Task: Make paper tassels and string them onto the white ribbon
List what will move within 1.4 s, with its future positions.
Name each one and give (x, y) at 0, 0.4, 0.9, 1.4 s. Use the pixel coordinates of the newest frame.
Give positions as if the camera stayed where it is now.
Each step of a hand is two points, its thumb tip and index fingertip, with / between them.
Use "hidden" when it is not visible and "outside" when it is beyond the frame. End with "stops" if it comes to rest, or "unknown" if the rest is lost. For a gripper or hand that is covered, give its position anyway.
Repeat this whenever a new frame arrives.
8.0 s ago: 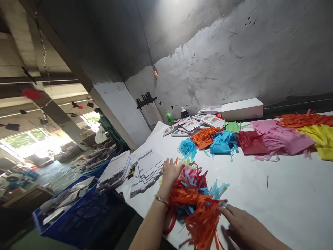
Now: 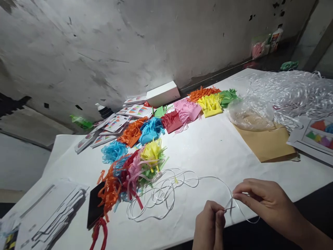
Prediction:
white ribbon: (169, 190) (165, 190) (163, 192) (160, 193)
left hand: (219, 210)/(225, 217) (215, 216)/(220, 219) (214, 212)/(220, 213) (219, 210)/(220, 224)
right hand: (232, 193)/(234, 200) (223, 196)/(228, 204) (228, 202)/(222, 189) (234, 199)/(234, 210)

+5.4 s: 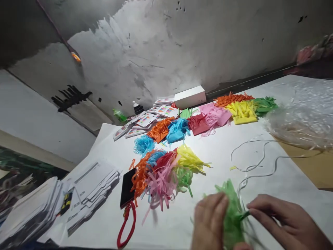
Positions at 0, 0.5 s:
green paper tassel: (232, 212) (267, 243)
left hand: (238, 239)/(222, 201) (242, 218)/(240, 217)
right hand: (249, 216)/(247, 219) (262, 227)/(243, 216)

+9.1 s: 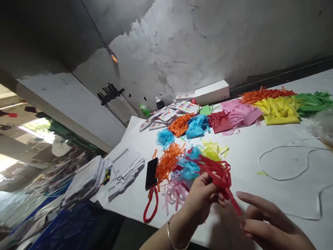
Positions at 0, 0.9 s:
white ribbon: (297, 175) (313, 174)
red paper tassel: (219, 176) (251, 236)
left hand: (227, 184)/(224, 185) (249, 215)/(248, 216)
right hand: (248, 220)/(237, 204) (271, 225)/(263, 235)

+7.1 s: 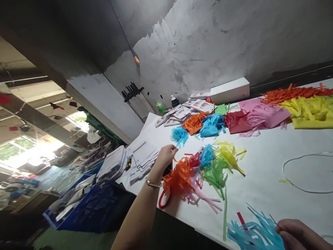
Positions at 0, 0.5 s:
orange paper tassel: (176, 169) (161, 142)
left hand: (178, 146)/(176, 146) (163, 147)/(162, 148)

